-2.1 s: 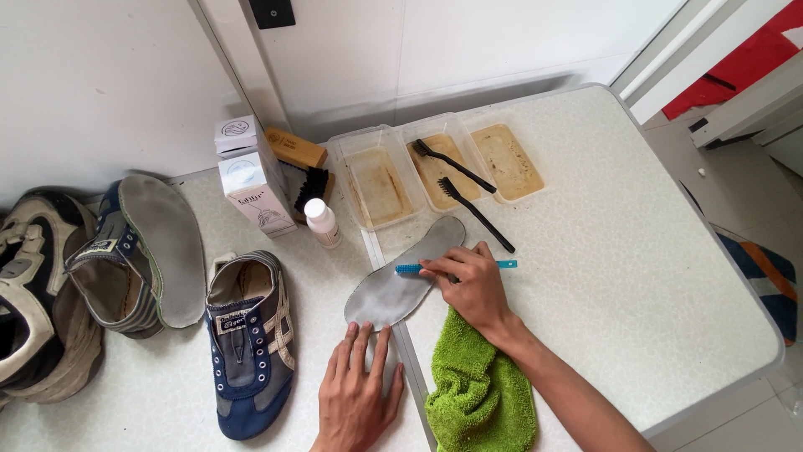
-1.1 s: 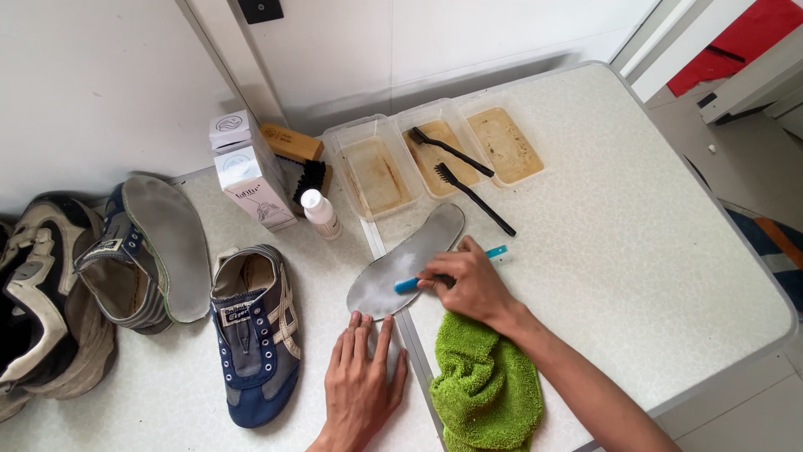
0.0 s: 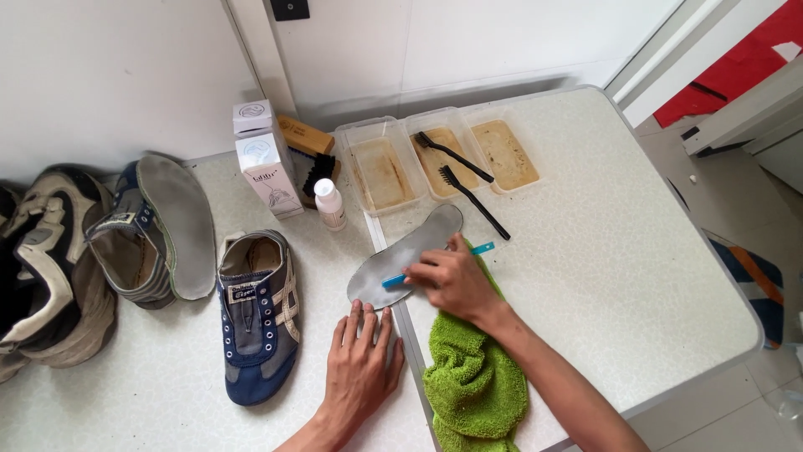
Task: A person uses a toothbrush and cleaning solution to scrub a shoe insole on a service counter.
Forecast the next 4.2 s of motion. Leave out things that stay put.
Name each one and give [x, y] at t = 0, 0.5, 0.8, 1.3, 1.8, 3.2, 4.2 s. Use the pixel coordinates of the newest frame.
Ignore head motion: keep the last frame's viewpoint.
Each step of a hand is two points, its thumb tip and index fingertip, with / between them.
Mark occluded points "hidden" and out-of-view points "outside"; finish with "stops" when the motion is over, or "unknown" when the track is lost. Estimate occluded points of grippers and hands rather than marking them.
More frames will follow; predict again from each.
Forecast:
blue toothbrush: [439, 265] [434, 269] [446, 261] [454, 258] [469, 254] [469, 262] [455, 255]
left hand: [401, 342]/[385, 310] [398, 345]/[385, 308] [396, 342]/[385, 299] [396, 341]/[385, 301] [398, 343]/[383, 302] [400, 341]/[387, 289] [400, 337]/[394, 290]
right hand: [402, 287]/[404, 277] [410, 291]/[410, 291] [414, 277]/[415, 270] [428, 266]/[420, 261] [433, 252]/[445, 259] [443, 268]/[437, 266] [431, 264]/[429, 261]

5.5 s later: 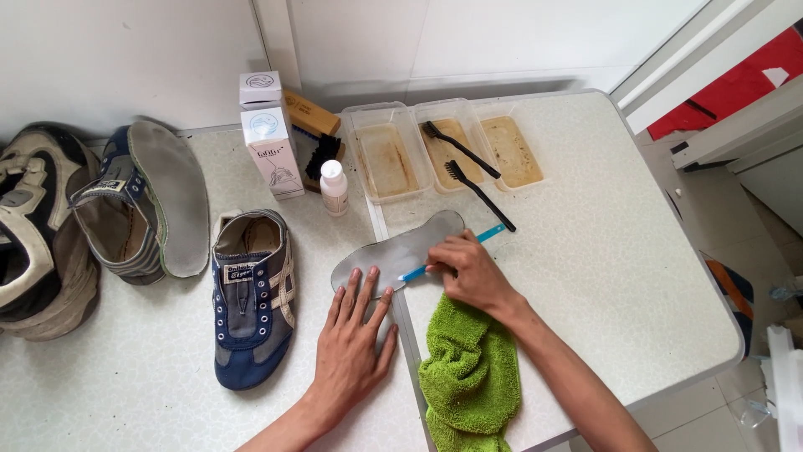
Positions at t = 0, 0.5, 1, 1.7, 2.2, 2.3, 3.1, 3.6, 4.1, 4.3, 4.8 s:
blue toothbrush: [453, 252] [453, 243] [443, 172] [466, 237] [453, 245] [462, 240] [460, 240] [464, 243] [473, 240] [473, 240] [466, 245]
right hand: [439, 267]/[431, 272] [428, 254]/[426, 256] [403, 175]/[407, 171] [446, 246]/[435, 246] [433, 260]/[430, 266] [447, 253]/[439, 257] [429, 252]/[426, 245] [440, 257]/[437, 260] [442, 246]/[440, 247] [443, 243]/[439, 245] [440, 249]/[431, 242]

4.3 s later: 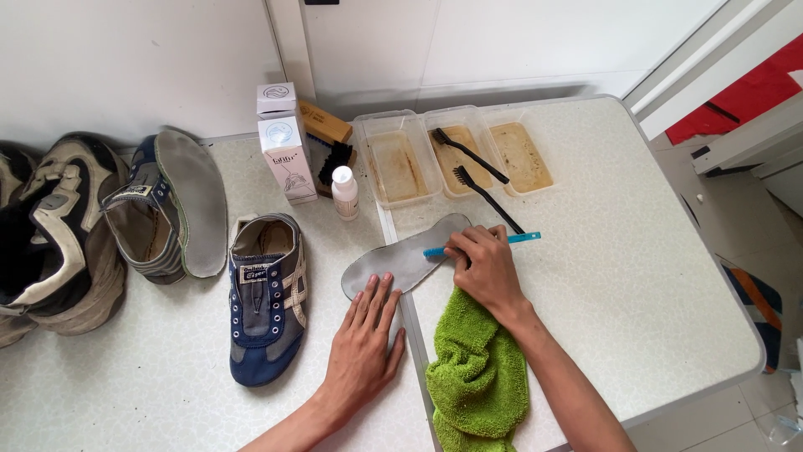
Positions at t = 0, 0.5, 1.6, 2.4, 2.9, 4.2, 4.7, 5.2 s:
blue toothbrush: [482, 245] [474, 249] [468, 215] [421, 248] [395, 254] [407, 242] [403, 252] [407, 232]
left hand: [405, 331]/[397, 287] [405, 332]/[398, 288] [402, 331]/[400, 290] [404, 329]/[395, 289] [402, 330]/[387, 302] [397, 332]/[389, 294] stops
right hand: [452, 247]/[448, 249] [449, 253]/[440, 246] [438, 212]/[433, 199] [394, 271]/[387, 263] [383, 275]/[380, 280] [381, 261]/[381, 263] [389, 273]/[389, 282] [397, 253]/[387, 258]

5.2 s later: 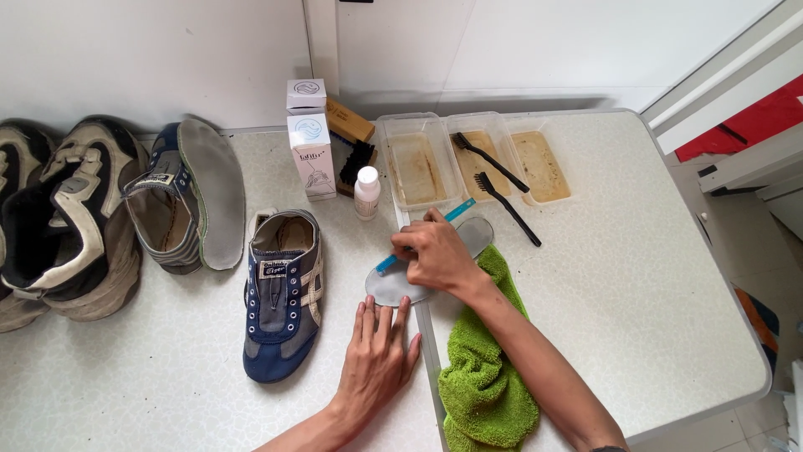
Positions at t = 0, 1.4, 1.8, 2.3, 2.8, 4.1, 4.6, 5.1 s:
blue toothbrush: [425, 236] [428, 247] [436, 240] [441, 235] [426, 241] [462, 235] [444, 246] [423, 252]
right hand: [414, 256]/[405, 261] [408, 265]/[407, 265] [398, 260]/[402, 254] [400, 254]/[412, 256] [390, 262]/[396, 261] [418, 250]/[427, 248] [396, 261]/[409, 261] [378, 276]/[388, 269]

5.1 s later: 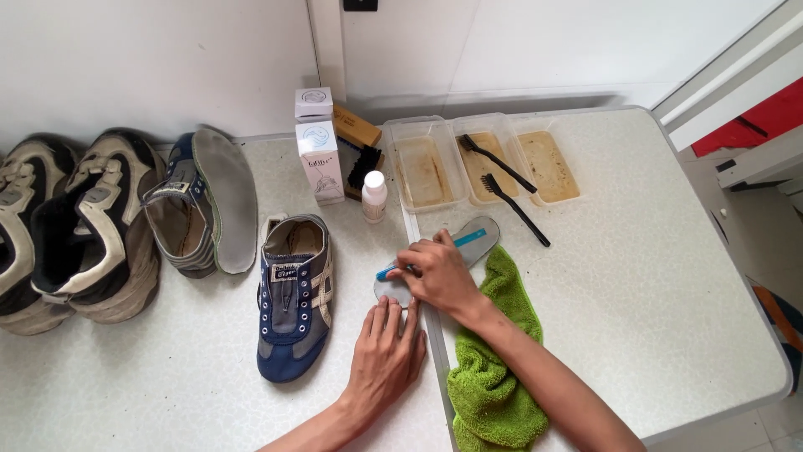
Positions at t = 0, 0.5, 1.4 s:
blue toothbrush: [432, 254] [429, 267] [451, 260]
right hand: [388, 278]/[397, 271] [387, 293]/[401, 290] [408, 279]/[420, 279]

